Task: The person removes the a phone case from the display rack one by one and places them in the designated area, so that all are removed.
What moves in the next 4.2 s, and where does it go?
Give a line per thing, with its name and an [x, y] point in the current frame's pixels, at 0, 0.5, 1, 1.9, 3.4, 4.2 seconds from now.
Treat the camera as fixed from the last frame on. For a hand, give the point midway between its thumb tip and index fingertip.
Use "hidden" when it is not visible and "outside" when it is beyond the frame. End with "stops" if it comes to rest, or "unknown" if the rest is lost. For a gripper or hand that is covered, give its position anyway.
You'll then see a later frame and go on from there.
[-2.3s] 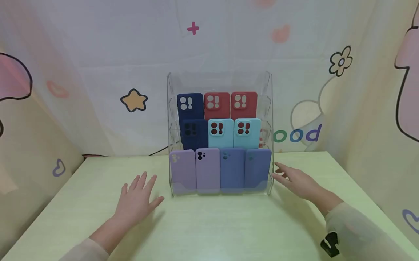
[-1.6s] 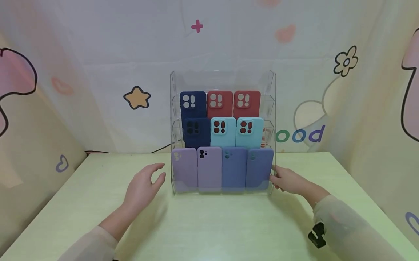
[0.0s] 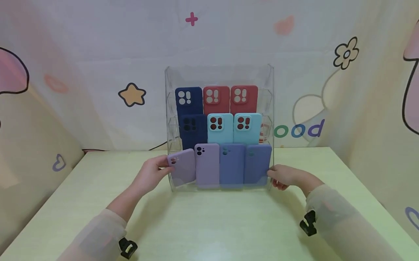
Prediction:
lilac phone case: [182, 167] [174, 154] [161, 178] [126, 198] [87, 221] hidden
left hand: [179, 164] [169, 145] [156, 159] [126, 176] [95, 198] unknown

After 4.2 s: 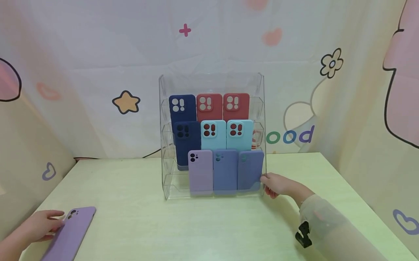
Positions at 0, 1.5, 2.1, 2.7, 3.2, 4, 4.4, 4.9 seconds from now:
lilac phone case: [201, 173] [201, 173] [201, 173] [201, 172] [202, 172] [185, 190] [170, 202] [143, 208]

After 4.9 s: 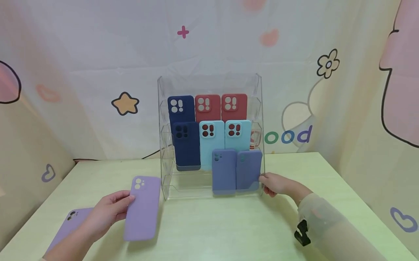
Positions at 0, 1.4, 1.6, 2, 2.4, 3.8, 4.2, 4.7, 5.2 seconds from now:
lilac phone case: [143, 208] [103, 227] [101, 229] [99, 232] [98, 233] [104, 235] [101, 232] stops
left hand: [145, 192] [107, 209] [104, 211] [102, 216] [101, 214] [107, 209] [127, 204] [167, 194] [193, 183]

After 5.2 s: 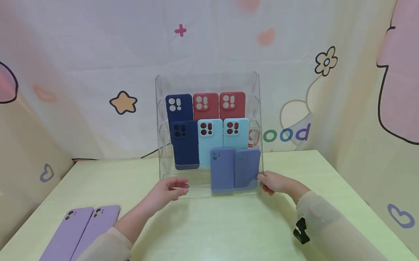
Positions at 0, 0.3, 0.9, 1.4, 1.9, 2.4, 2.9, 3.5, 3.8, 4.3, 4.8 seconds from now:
periwinkle blue phone case: [223, 170] [223, 170] [223, 170] [223, 172] [214, 166] [198, 183] [182, 204] [163, 216] [156, 219] [147, 223] [137, 227]
left hand: [192, 182] [204, 174] [213, 168] [216, 170] [208, 167] [193, 179] [178, 195] [160, 205] [154, 207] [146, 210] [136, 212]

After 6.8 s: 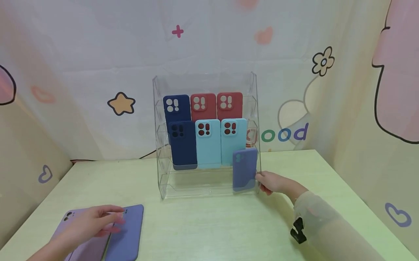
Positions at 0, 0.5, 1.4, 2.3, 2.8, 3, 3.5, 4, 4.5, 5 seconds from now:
periwinkle blue phone case: [245, 170] [245, 170] [245, 170] [245, 170] [245, 170] [245, 169] [243, 169] [237, 167] [230, 169] [222, 176]
left hand: [131, 207] [167, 198] [217, 183] [233, 168] [238, 168] [239, 169] [236, 167] [232, 167] [224, 168] [217, 173]

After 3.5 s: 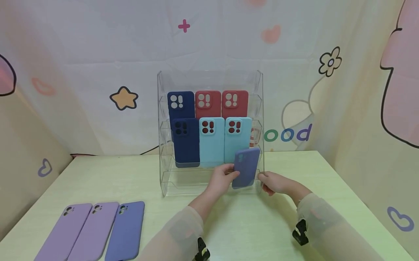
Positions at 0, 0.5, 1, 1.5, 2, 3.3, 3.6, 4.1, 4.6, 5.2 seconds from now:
periwinkle blue phone case: [245, 168] [240, 167] [233, 168] [224, 175] [217, 183] [177, 210] [172, 214] [160, 221] [158, 225] [158, 228]
left hand: [239, 167] [234, 166] [227, 167] [219, 172] [212, 179] [176, 200] [171, 203] [158, 206] [152, 208] [148, 195]

